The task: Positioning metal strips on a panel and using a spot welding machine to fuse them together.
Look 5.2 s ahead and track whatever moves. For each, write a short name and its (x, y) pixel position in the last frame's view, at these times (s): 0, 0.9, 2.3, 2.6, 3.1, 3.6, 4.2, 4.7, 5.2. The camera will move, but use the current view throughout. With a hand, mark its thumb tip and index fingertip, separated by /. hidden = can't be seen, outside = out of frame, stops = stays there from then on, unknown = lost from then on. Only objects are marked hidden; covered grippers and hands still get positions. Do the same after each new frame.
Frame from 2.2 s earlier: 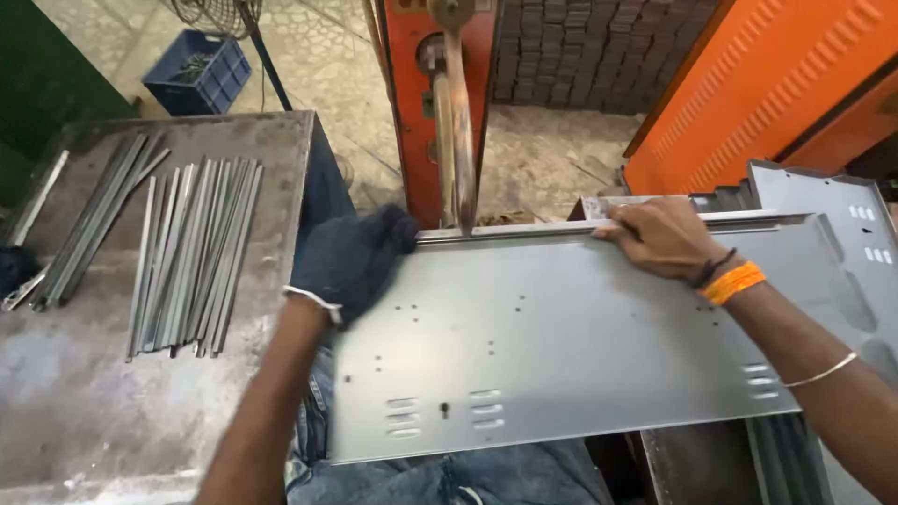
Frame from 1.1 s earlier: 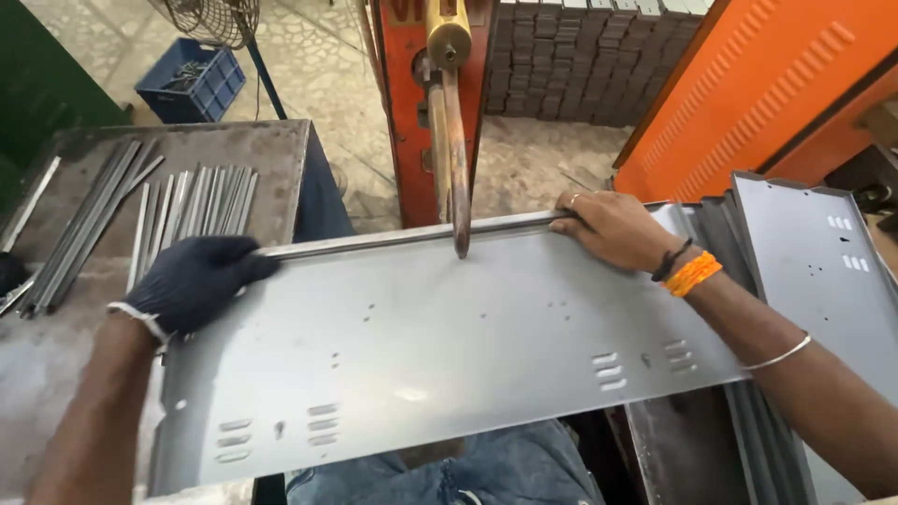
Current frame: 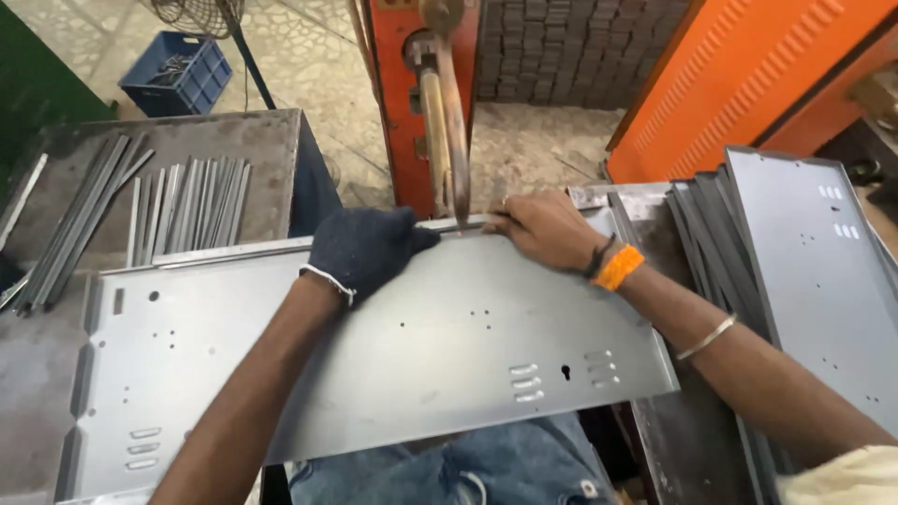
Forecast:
grey louvered metal panel: (372, 351) (292, 351) (261, 374) (332, 393) (344, 399) (322, 411) outside (160, 440) (160, 440)
long metal spacer bar: (379, 236) (297, 238) (281, 263) (316, 311) (362, 311) (491, 284) (406, 324) (362, 350) (699, 245)
left hand: (433, 237)/(403, 238) (370, 241)/(328, 254) (341, 272)/(296, 281) (390, 300)/(347, 310) (392, 326)/(370, 306) (330, 327)/(316, 325) outside (324, 347)/(341, 339) (604, 301)/(611, 303)
right hand: (490, 223)/(496, 219) (493, 216)/(494, 217) (491, 231)/(506, 231) (481, 305)/(470, 255) (430, 318)/(436, 269) (537, 284)/(541, 276) (444, 331)/(453, 331) (420, 355)/(429, 347) (703, 287)/(726, 287)

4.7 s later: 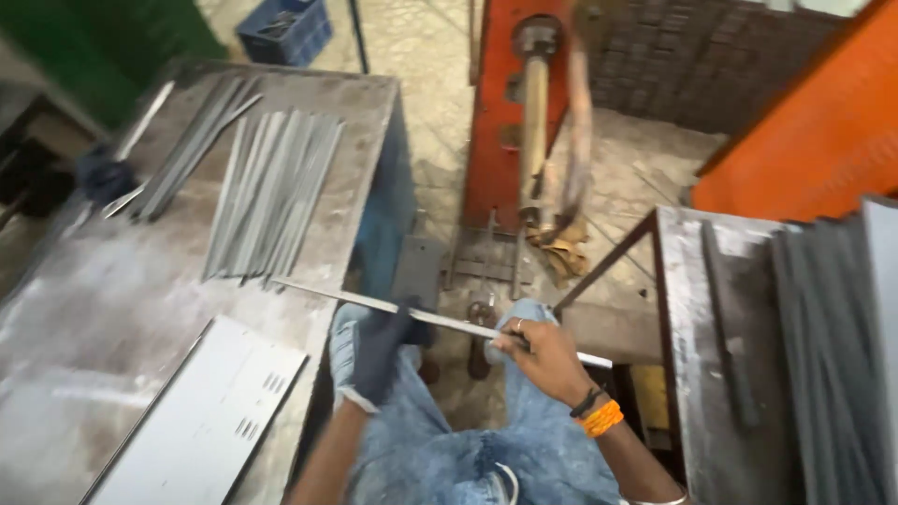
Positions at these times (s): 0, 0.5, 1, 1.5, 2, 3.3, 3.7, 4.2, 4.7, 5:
grey louvered metal panel: (884, 309) (884, 309) outside (873, 319) (616, 265) (578, 244) (566, 230) (557, 231) (571, 235) (562, 231)
long metal spacer bar: (442, 321) (831, 302) (852, 348) outside (730, 198) (618, 159) (612, 160) (604, 157) (613, 157) (595, 149)
left hand: (405, 309)/(420, 306) (708, 335)/(711, 339) (881, 448)/(844, 421) (723, 328)/(721, 292) (511, 279)/(505, 266) (313, 117)/(321, 131) (301, 251)/(294, 254) (328, 273)/(319, 277) (316, 277)/(312, 284) (261, 291)/(271, 283)
right hand: (497, 340)/(506, 335) (827, 347)/(852, 354) (815, 338)/(836, 342) outside (747, 244)/(728, 246) (626, 170)/(622, 161) (625, 171)/(626, 165) (624, 169)/(622, 164) (626, 166)/(625, 162) (616, 155)/(610, 148)

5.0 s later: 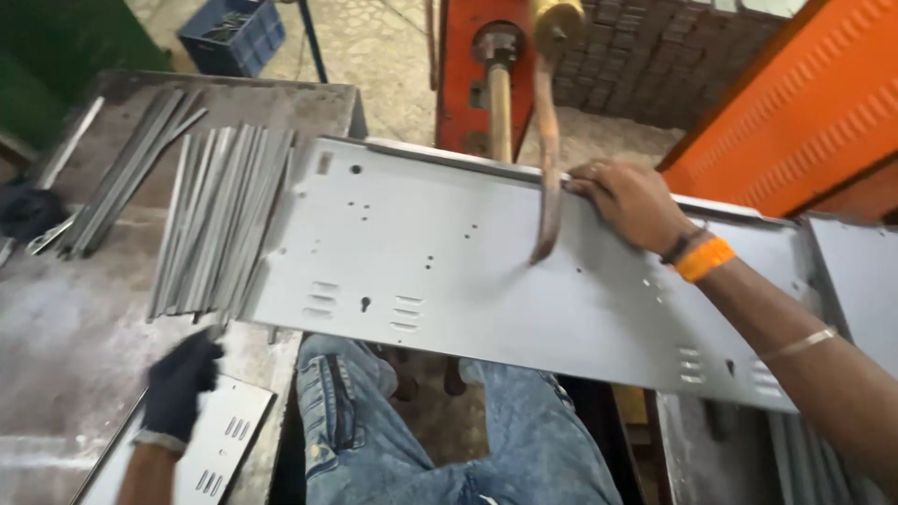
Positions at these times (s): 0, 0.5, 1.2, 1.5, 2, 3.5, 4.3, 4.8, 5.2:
grey louvered metal panel: (533, 274) (528, 286) (541, 293) (551, 290) (553, 290) (551, 369) (638, 380) (658, 374) (736, 380)
long metal spacer bar: (561, 177) (536, 176) (559, 193) (559, 192) (555, 189) (569, 251) (661, 263) (672, 257) (743, 263)
thin metal strip: (255, 245) (357, 258) (559, 207) (555, 204) (552, 202) (568, 262) (651, 269) (663, 265) (733, 271)
left hand: (205, 345)/(216, 333) (183, 275)/(178, 265) (344, 192)/(345, 184) (348, 199)/(343, 186) (347, 195)/(347, 174) (355, 267)/(351, 253) (455, 260)/(446, 254) (469, 255)/(467, 241) (518, 211)/(526, 189)
right hand: (583, 185)/(576, 175) (567, 172)/(561, 168) (581, 198)/(569, 188) (576, 195)/(574, 186) (575, 193)/(575, 185) (589, 259)/(612, 262) (659, 268)/(675, 259) (670, 268)/(681, 249) (723, 267)/(749, 266)

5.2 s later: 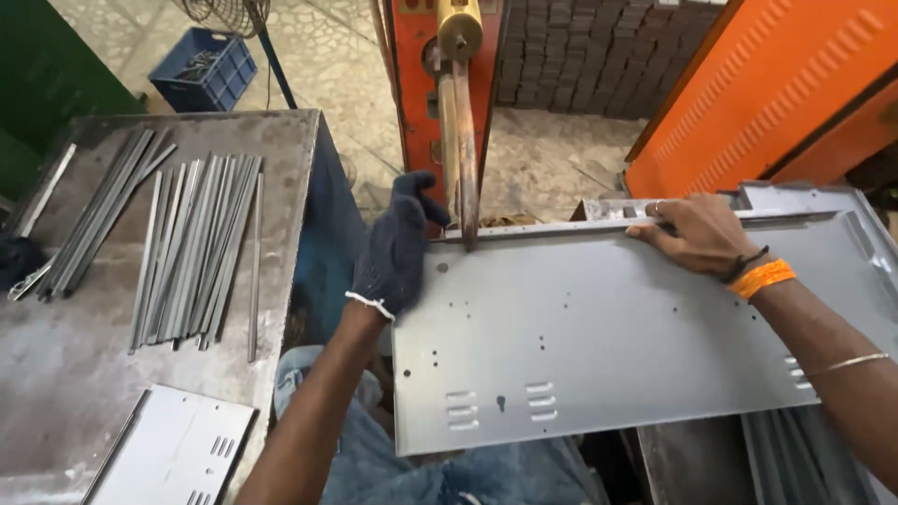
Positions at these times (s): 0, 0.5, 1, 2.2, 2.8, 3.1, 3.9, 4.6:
grey louvered metal panel: (638, 330) (610, 328) (426, 337) (305, 365) (295, 379) (307, 410) (345, 434) outside
long metal spacer bar: (631, 223) (612, 220) (437, 228) (341, 247) (297, 274) (315, 310) (377, 338) (372, 335)
thin metal strip: (624, 231) (598, 230) (437, 235) (348, 254) (304, 281) (321, 317) (370, 348) hidden
left hand: (406, 196)/(426, 178) (434, 230)/(426, 218) (257, 249)/(240, 245) (370, 257)/(335, 259) (343, 278)/(306, 286) (371, 312)/(328, 319) (394, 366)/(373, 341) (175, 441)/(179, 430)
right hand: (632, 232)/(661, 229) (610, 230)/(627, 212) (529, 232)/(544, 227) (510, 236)/(507, 222) (526, 240)/(506, 223) (520, 272)/(506, 246) (428, 345)/(437, 307) (474, 314)/(477, 298)

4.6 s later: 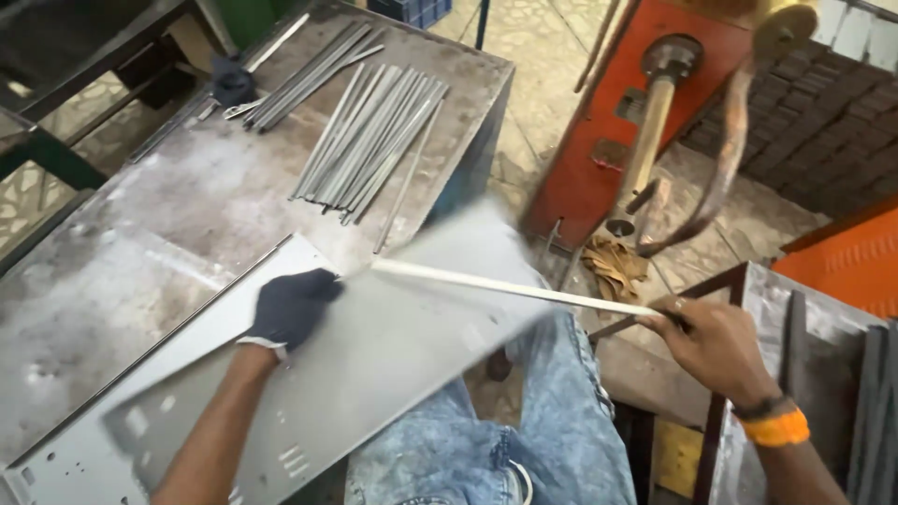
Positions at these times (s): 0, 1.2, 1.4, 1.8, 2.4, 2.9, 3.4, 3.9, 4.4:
grey louvered metal panel: (337, 365) (331, 299) stops
grey louvered metal panel: outside outside outside outside outside outside (844, 322) (726, 268) (665, 261)
long metal spacer bar: (526, 290) (709, 405) outside outside outside outside (891, 285) (844, 237) (873, 272)
left hand: (331, 290)/(334, 284) (686, 381)/(688, 397) (773, 434)/(767, 445) outside outside (775, 364)/(770, 335) (673, 308)/(665, 284) (587, 256)/(578, 251) (575, 148)/(557, 147)
right hand: (641, 321)/(648, 308) (692, 414)/(709, 407) (891, 496)/outside outside outside outside (809, 302)/(834, 284) (850, 276)/(828, 279) (884, 283)/outside

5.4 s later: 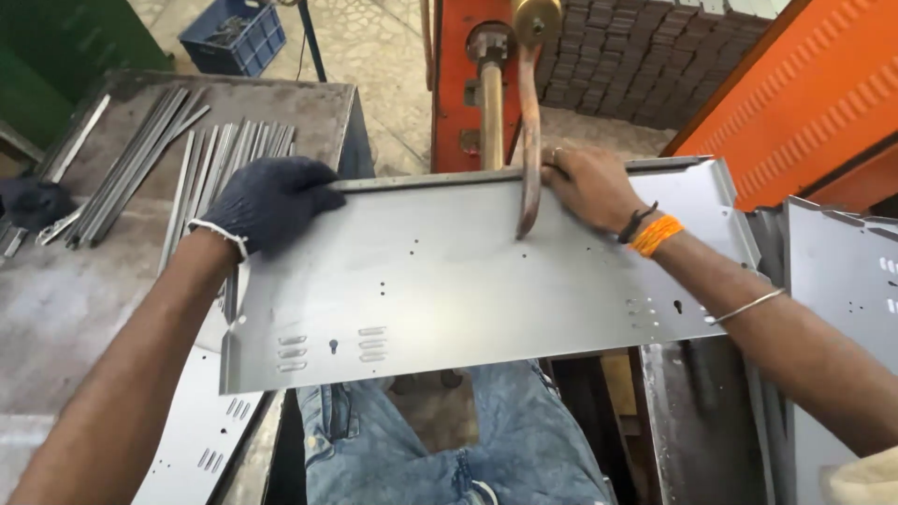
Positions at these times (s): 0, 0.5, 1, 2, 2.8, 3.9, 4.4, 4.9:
grey louvered metal panel: (484, 274) (496, 269) (499, 256) (502, 261) (506, 260) (486, 261) (491, 263) (474, 272)
long metal spacer bar: (512, 174) (551, 180) (555, 178) (515, 170) (522, 166) (504, 165) (508, 168) (495, 177)
thin metal strip: (320, 226) (320, 226) (287, 267) (171, 274) (182, 364) (194, 327) (167, 216) (350, 234)
left hand: (344, 204)/(333, 180) (222, 160)/(218, 159) (306, 321)/(291, 308) (94, 389)/(92, 378) (86, 450)/(84, 445) (159, 432)/(158, 425) (68, 356)/(74, 354) (185, 262)/(198, 257)
right hand: (544, 171)/(555, 169) (552, 183)/(553, 177) (555, 185)/(561, 179) (535, 173)/(542, 171) (539, 172)/(548, 170) (532, 169)/(539, 165) (530, 169)/(531, 163) (520, 171)/(528, 168)

